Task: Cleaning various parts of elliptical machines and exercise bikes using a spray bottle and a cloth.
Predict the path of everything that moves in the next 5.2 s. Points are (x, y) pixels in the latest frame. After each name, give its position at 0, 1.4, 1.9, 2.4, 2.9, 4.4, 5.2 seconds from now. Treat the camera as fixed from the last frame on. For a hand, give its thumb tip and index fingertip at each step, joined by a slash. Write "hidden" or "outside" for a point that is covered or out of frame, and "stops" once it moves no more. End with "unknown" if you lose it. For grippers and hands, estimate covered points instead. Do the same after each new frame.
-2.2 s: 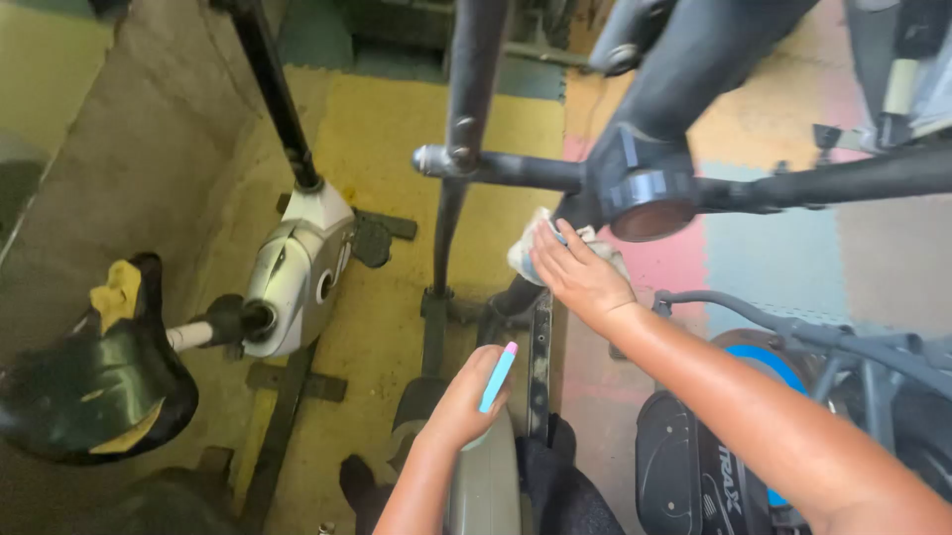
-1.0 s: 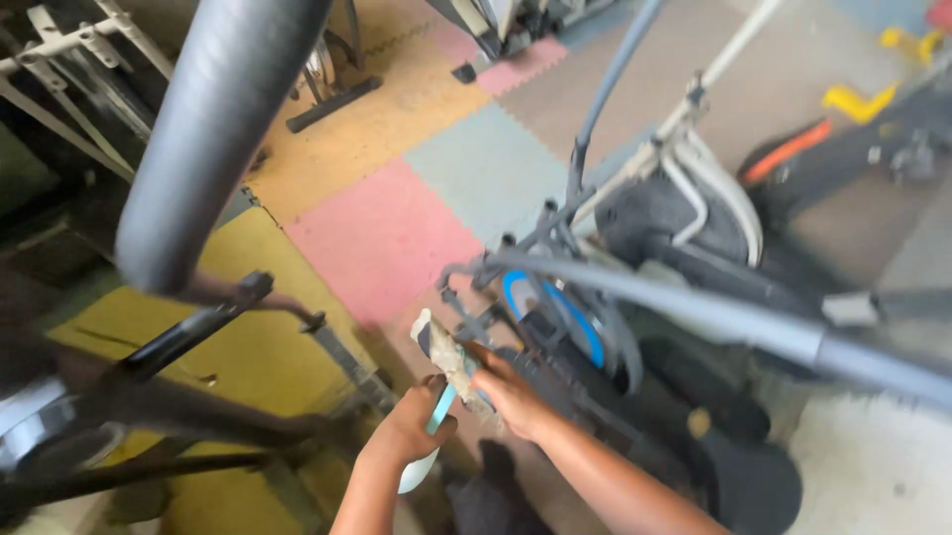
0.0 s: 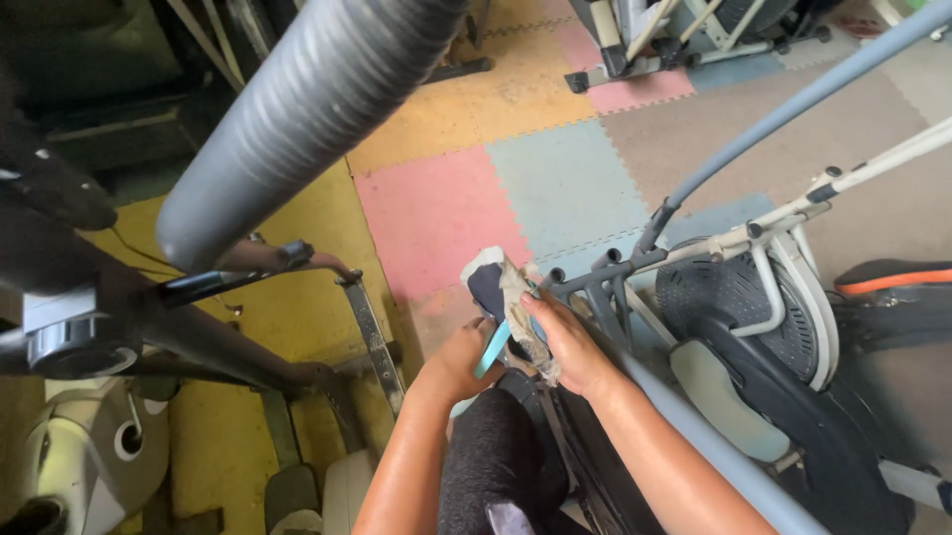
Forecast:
light blue spray bottle with pink nozzle: (486, 360) outside outside outside (281, 516) (329, 491) outside
round white and dark blue cleaning cloth: (506, 305) (297, 465) (296, 419) (266, 532) (315, 421) hidden (377, 504)
left hand: (501, 372)/(496, 337) outside outside outside (296, 503)/(274, 502) (343, 481)/(326, 471) outside/(374, 519)
right hand: (530, 297)/(509, 285) (311, 453)/(296, 455) (298, 422)/(291, 423) outside (313, 418)/(310, 409) (392, 486)/(385, 479) (387, 494)/(375, 486)

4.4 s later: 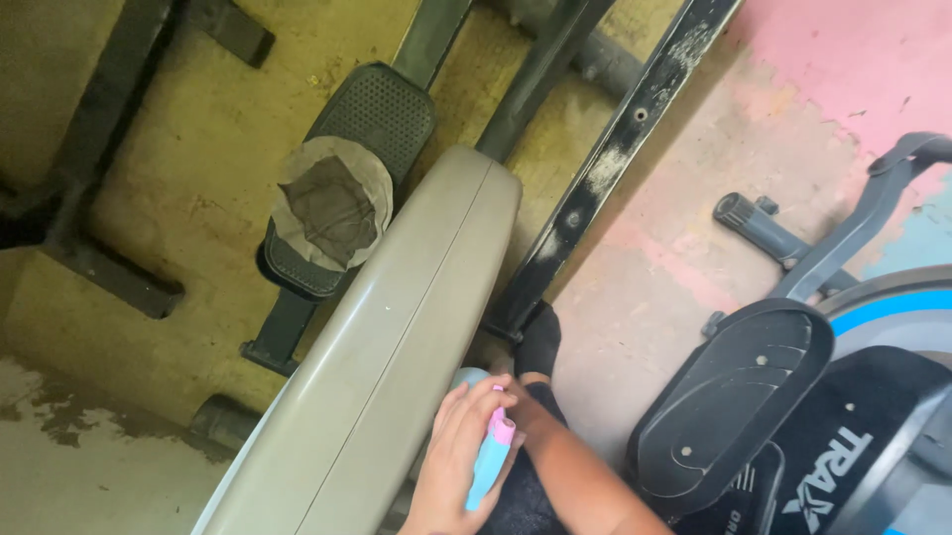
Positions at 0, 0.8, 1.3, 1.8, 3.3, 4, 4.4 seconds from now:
light blue spray bottle with pink nozzle: (482, 438) outside outside (643, 527) (673, 469) (679, 480) (684, 478)
round white and dark blue cleaning cloth: hidden outside outside (687, 393) (725, 351) (686, 425) (811, 324)
left hand: (517, 442)/(508, 397) outside outside outside/(722, 512) (695, 509)/(748, 469) (702, 521)/(756, 478) (707, 516)/(754, 469)
right hand: (489, 373)/(487, 354) outside outside (715, 411)/(707, 376) (698, 386)/(707, 337) (654, 447)/(696, 421) (786, 342)/(822, 311)

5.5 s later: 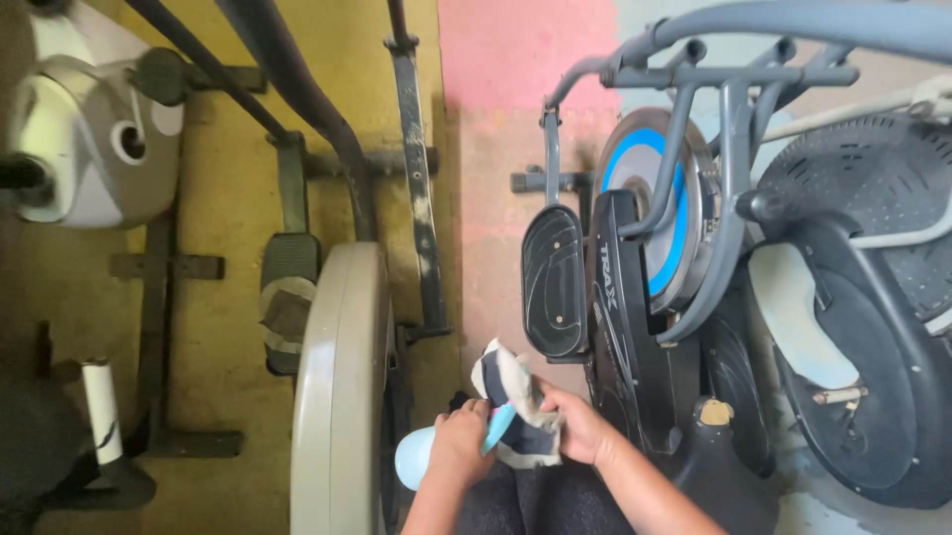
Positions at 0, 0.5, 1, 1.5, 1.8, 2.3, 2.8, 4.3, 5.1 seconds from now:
light blue spray bottle with pink nozzle: (446, 446) (453, 486) (487, 423) (439, 412) outside outside outside outside outside
round white and dark blue cleaning cloth: (515, 404) (552, 443) (624, 410) (585, 463) outside outside outside outside outside
left hand: (487, 446)/(487, 407) (512, 500)/(513, 448) (541, 456)/(561, 405) (484, 475)/(518, 436) outside outside outside outside outside
right hand: (542, 404)/(513, 372) (557, 438)/(537, 417) (624, 418)/(605, 378) (589, 482)/(588, 433) outside outside outside outside/(669, 511) outside/(743, 524)

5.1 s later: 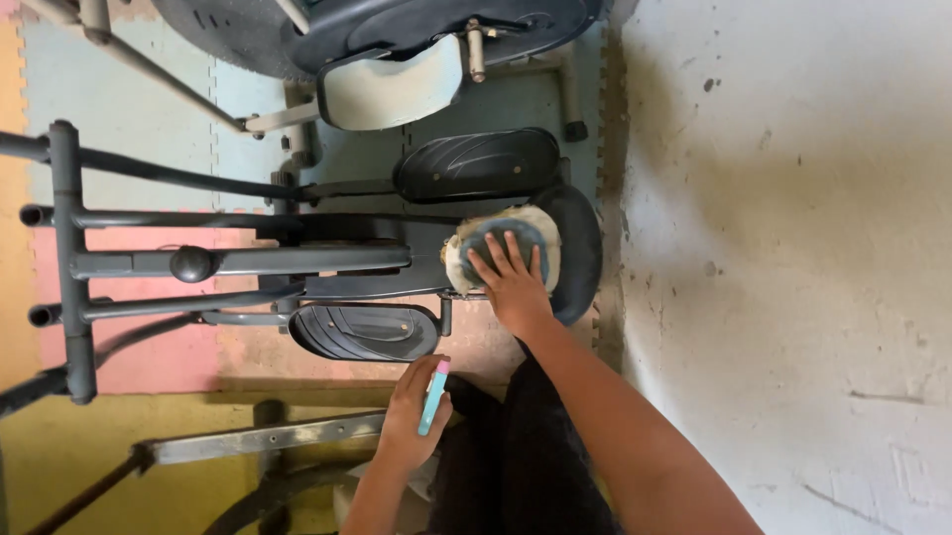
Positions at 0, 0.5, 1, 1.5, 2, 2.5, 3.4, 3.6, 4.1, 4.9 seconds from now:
light blue spray bottle with pink nozzle: (433, 404) (427, 387) (408, 373) (404, 369) (411, 378) (438, 406) (467, 414) (461, 414) (447, 409) (394, 407)
round white and dark blue cleaning cloth: (503, 253) (469, 269) (403, 274) (322, 259) (470, 257) (427, 277) (543, 177) (492, 277) (484, 264) (348, 305)
left hand: (442, 396)/(443, 358) (437, 378)/(426, 345) (420, 366)/(400, 337) (424, 364)/(400, 334) (434, 371)/(411, 341) (444, 397)/(421, 371) (474, 404)/(454, 378) (467, 404)/(450, 375) (456, 400)/(440, 370) (403, 401)/(381, 374)
right hand: (485, 287)/(469, 252) (458, 274)/(469, 269) (437, 289)/(410, 278) (355, 262)/(325, 262) (489, 249)/(477, 246) (472, 284)/(439, 281) (561, 190)/(555, 172) (512, 280)/(503, 252) (513, 311)/(495, 279) (371, 324)/(337, 329)

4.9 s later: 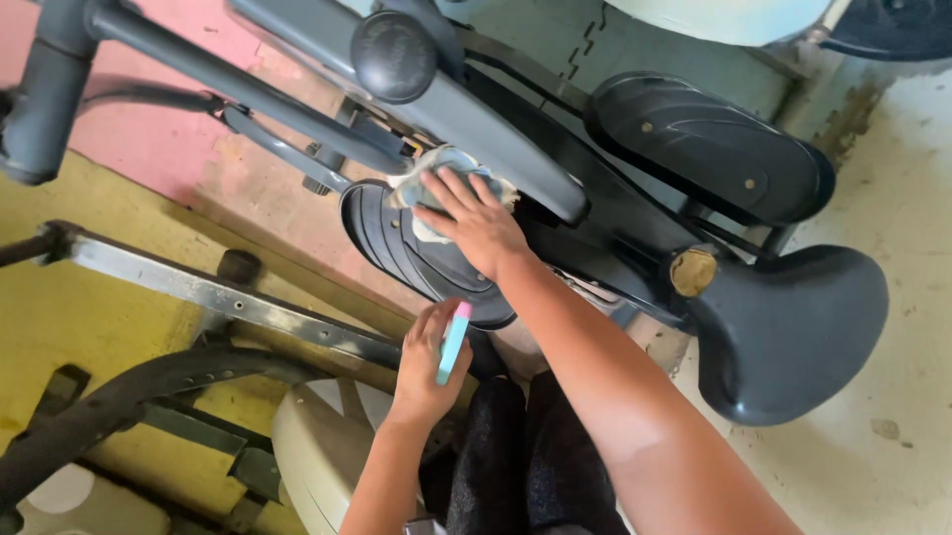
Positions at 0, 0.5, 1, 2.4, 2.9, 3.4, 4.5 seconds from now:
light blue spray bottle with pink nozzle: (451, 348) (487, 325) (633, 366) (775, 378) (789, 377) (800, 376) (801, 523)
round white and dark blue cleaning cloth: (446, 187) (611, 268) (707, 427) (927, 329) (877, 249) (810, 279) (855, 394)
left hand: (463, 346)/(457, 300) (515, 330)/(518, 281) (648, 386)/(687, 337) (796, 399)/(812, 348) (799, 380)/(803, 327) (814, 380)/(824, 326) (813, 512)/(842, 439)
right hand: (458, 227)/(416, 207) (622, 325)/(595, 287) (691, 434)/(724, 404) (863, 358)/(914, 313) (904, 256)/(884, 248) (797, 323)/(813, 296) (843, 468)/(806, 443)

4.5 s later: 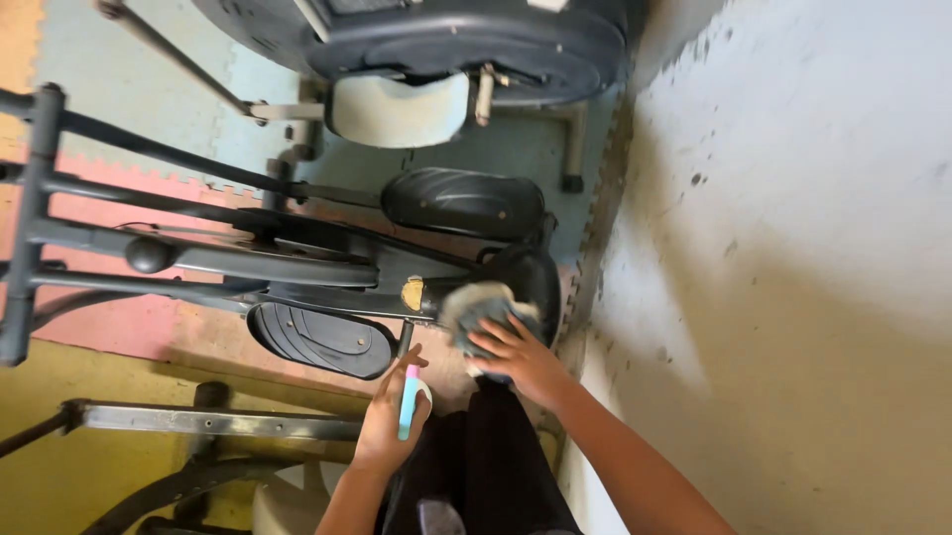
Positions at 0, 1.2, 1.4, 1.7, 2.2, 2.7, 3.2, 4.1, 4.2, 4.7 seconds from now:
light blue spray bottle with pink nozzle: (412, 403) outside outside hidden outside hidden hidden hidden hidden outside
left hand: (423, 395)/(417, 350) outside outside unknown

